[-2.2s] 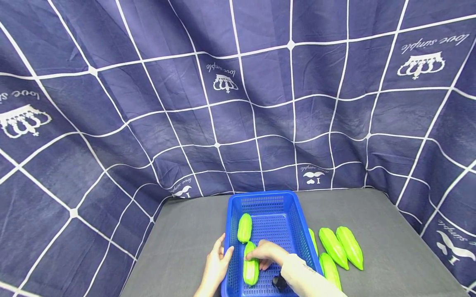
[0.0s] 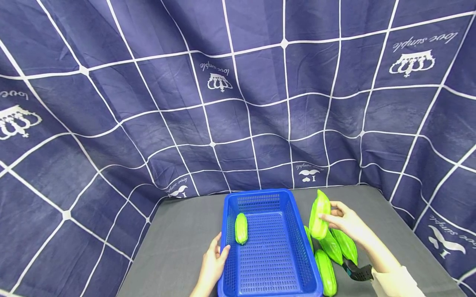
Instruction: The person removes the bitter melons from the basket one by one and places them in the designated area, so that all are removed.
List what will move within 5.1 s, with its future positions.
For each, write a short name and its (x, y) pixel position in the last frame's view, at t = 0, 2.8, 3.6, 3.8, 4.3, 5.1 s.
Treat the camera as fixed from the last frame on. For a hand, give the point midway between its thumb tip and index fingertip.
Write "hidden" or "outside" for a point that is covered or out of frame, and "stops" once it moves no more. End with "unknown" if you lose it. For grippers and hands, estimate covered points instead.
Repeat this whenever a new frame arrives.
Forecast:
green bitter melon: (320, 215) (342, 278) stops
right hand: (323, 213) (341, 264) (277, 216) (266, 217) (249, 222) (244, 238)

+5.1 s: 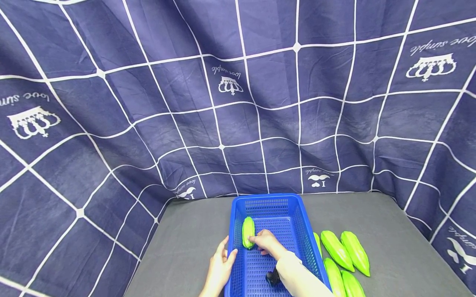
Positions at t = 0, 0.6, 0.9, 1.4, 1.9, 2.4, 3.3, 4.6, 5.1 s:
green bitter melon: (248, 232) (248, 232) (248, 232) (249, 228) (256, 213) (292, 206) hidden (370, 286) (370, 286)
right hand: (251, 242) (245, 246) (245, 245) (246, 243) (255, 227) (295, 221) unknown

